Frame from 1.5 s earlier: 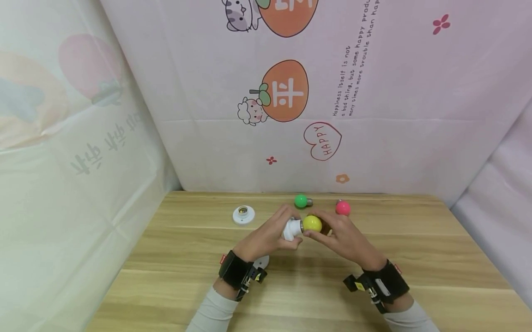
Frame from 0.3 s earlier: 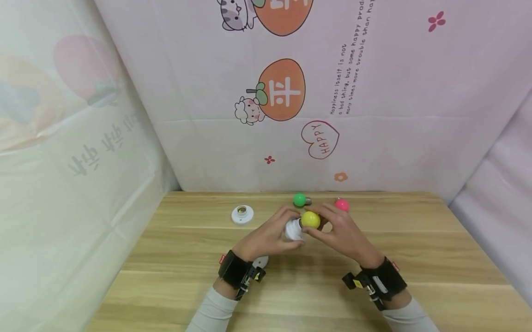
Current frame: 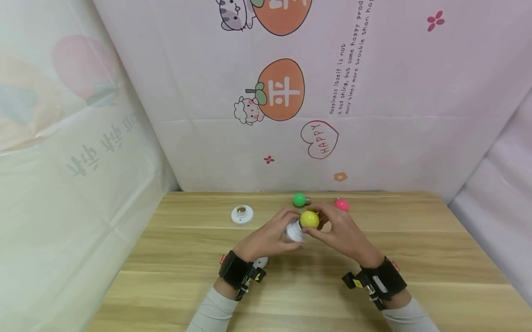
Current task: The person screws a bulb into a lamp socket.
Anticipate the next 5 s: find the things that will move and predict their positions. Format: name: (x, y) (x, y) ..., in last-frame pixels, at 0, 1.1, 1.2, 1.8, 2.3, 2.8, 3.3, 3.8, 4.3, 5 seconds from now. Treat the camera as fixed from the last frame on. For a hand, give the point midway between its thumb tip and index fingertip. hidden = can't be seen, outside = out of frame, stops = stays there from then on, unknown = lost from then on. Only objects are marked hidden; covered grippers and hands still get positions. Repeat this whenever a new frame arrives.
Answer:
yellow light bulb: (309, 220) (317, 220) (318, 220) (321, 222) stops
white lamp socket: (296, 231) (312, 233) (313, 233) (318, 234) stops
left hand: (309, 233) (306, 228) (306, 229) (305, 231) (306, 230) (307, 231) (305, 231) (297, 233) (279, 240) (269, 247)
right hand: (310, 221) (316, 221) (317, 221) (321, 222) (322, 224) (322, 224) (325, 219) (336, 211) (339, 212) (341, 210)

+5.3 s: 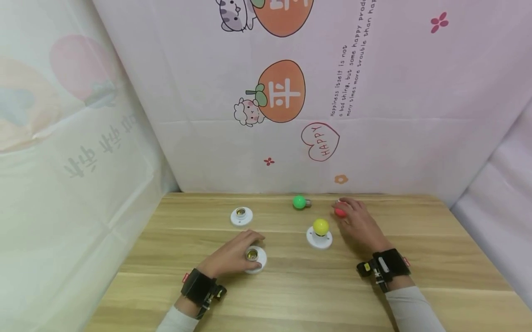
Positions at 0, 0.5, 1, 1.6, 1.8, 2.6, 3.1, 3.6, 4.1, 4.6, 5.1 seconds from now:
pink light bulb: (340, 211) (341, 212) (342, 215) (344, 216) (344, 216) (345, 216) (342, 215) (340, 214) (336, 214) (333, 213) (328, 213)
white lamp socket: (255, 259) (256, 259) (256, 260) (255, 259) (256, 258) (258, 249) (264, 242) (274, 235) (280, 229) stops
left hand: (268, 252) (268, 260) (266, 264) (266, 261) (267, 259) (269, 250) (274, 244) (285, 238) (290, 231) stops

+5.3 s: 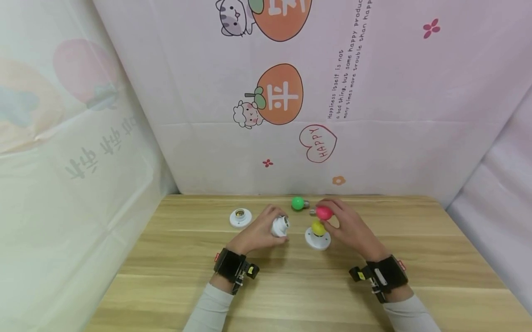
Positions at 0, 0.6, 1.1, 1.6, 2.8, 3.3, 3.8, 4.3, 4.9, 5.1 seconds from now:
pink light bulb: (323, 212) (312, 217) (306, 221) stops
right hand: (324, 215) (314, 219) (309, 224) (308, 225) (308, 223) (307, 226) stops

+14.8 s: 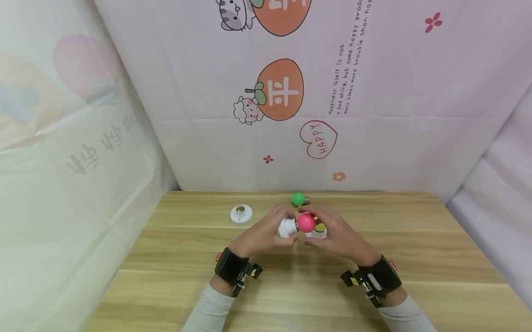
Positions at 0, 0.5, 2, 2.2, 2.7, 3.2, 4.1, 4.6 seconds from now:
pink light bulb: (306, 222) (306, 225) (306, 222) (303, 221) (301, 220) (298, 218) (294, 221) (294, 223)

